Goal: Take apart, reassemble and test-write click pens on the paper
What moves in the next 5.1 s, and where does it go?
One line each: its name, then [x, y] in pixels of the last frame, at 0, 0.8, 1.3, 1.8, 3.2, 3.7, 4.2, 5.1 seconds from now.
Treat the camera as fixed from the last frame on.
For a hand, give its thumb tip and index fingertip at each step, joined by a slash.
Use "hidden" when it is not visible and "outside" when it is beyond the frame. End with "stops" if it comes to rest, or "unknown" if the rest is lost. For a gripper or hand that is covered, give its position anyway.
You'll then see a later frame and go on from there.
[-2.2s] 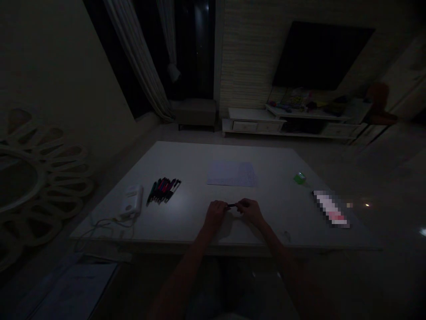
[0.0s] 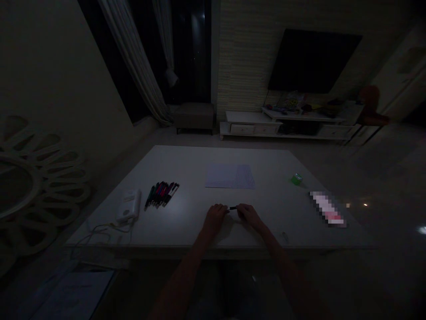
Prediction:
white click pen with black grip: [230, 209] [234, 203] [236, 204] [258, 197] [254, 202] [253, 203] [252, 204] [239, 172]
left hand: [226, 212]/[227, 210] [223, 209]/[225, 206] [224, 209]/[225, 201] [221, 206]/[222, 203] [221, 206]/[222, 204] [221, 206]/[222, 204] [222, 204]/[223, 193] [220, 197]/[220, 189]
right hand: [237, 205]/[240, 216] [238, 204]/[236, 207] [232, 202]/[231, 199] [267, 188]/[262, 190] [260, 193]/[256, 190] [260, 194]/[258, 191] [260, 193]/[256, 189] [240, 168]/[237, 173]

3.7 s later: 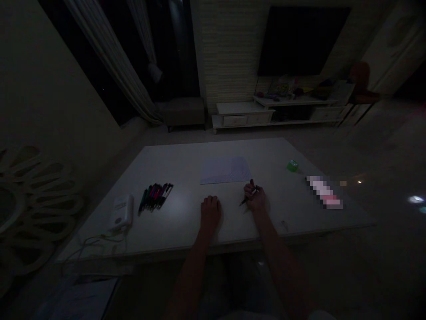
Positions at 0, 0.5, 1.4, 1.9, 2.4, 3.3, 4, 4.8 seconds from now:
white click pen with black grip: [250, 196] [249, 196] [229, 162] [232, 165] [231, 167] [234, 161] [259, 162] [253, 164]
left hand: [218, 202]/[218, 201] [218, 201]/[218, 189] [216, 194]/[216, 186] stops
right hand: [257, 186]/[254, 183] [256, 185]/[252, 181] [234, 162]/[232, 167] [228, 167]/[227, 171] [229, 171]/[229, 174] [233, 167]/[239, 159] [259, 169]/[261, 165] [256, 172]/[256, 172]

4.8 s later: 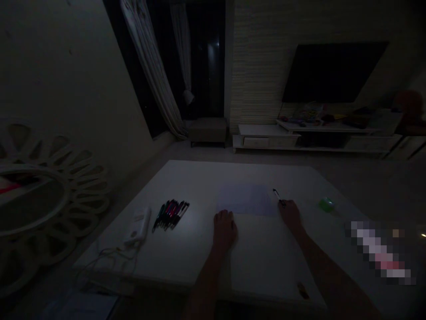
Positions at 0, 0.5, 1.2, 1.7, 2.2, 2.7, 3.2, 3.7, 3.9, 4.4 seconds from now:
white click pen with black grip: [278, 196] [284, 203] stops
white click pen with black grip: hidden hidden [180, 214] [236, 227] [233, 242] stops
left hand: [230, 223]/[231, 214] [195, 219]/[196, 217] [179, 222]/[181, 223] [237, 240]/[237, 239] [227, 247]/[230, 243] [229, 247]/[230, 245] [228, 247]/[229, 243] [229, 247]/[231, 243] [229, 247]/[232, 240] [229, 247]/[233, 239]
right hand: [278, 202]/[278, 202] [286, 217]/[288, 212] [287, 230]/[287, 224] [238, 241]/[238, 247] [242, 238]/[241, 251] [240, 241]/[242, 248] [239, 242]/[240, 244] stops

